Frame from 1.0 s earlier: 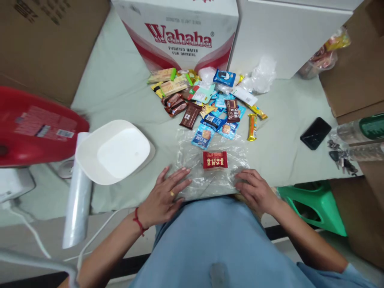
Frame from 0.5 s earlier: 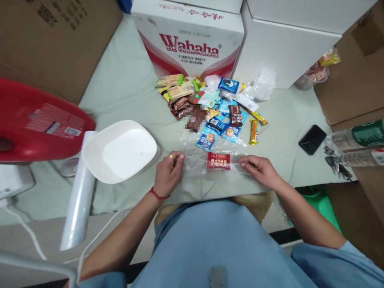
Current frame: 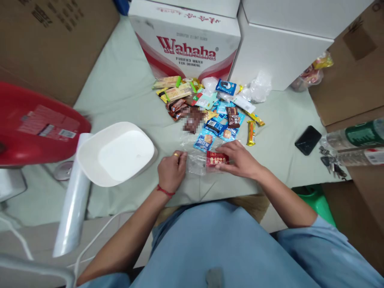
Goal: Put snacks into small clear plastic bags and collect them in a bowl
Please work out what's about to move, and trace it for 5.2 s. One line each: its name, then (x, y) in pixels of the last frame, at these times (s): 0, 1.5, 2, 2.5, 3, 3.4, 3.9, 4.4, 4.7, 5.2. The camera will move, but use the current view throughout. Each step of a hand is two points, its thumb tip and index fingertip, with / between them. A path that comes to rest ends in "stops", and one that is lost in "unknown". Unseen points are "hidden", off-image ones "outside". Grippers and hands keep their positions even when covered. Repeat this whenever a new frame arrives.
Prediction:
clear plastic film: (207, 159) (219, 157) (218, 158) (210, 160) (215, 161) (218, 160) (224, 158) (212, 158) (210, 156) (209, 157)
left hand: (184, 154)/(183, 158) (217, 168)/(221, 162) (215, 169)/(219, 161) (206, 172)/(210, 175) (199, 159)/(195, 156) (210, 163)/(214, 158) (220, 170)/(226, 164) (218, 172)/(225, 165) (207, 176)/(217, 175) (189, 172)/(194, 172)
right hand: (218, 165)/(216, 152) (234, 142)/(231, 140) (216, 137)/(217, 139) (218, 171)/(209, 175) (214, 173)/(204, 173) (214, 173)/(213, 175) (235, 162)/(235, 154) (221, 155)/(220, 156) (207, 162)/(208, 155) (212, 163)/(211, 150)

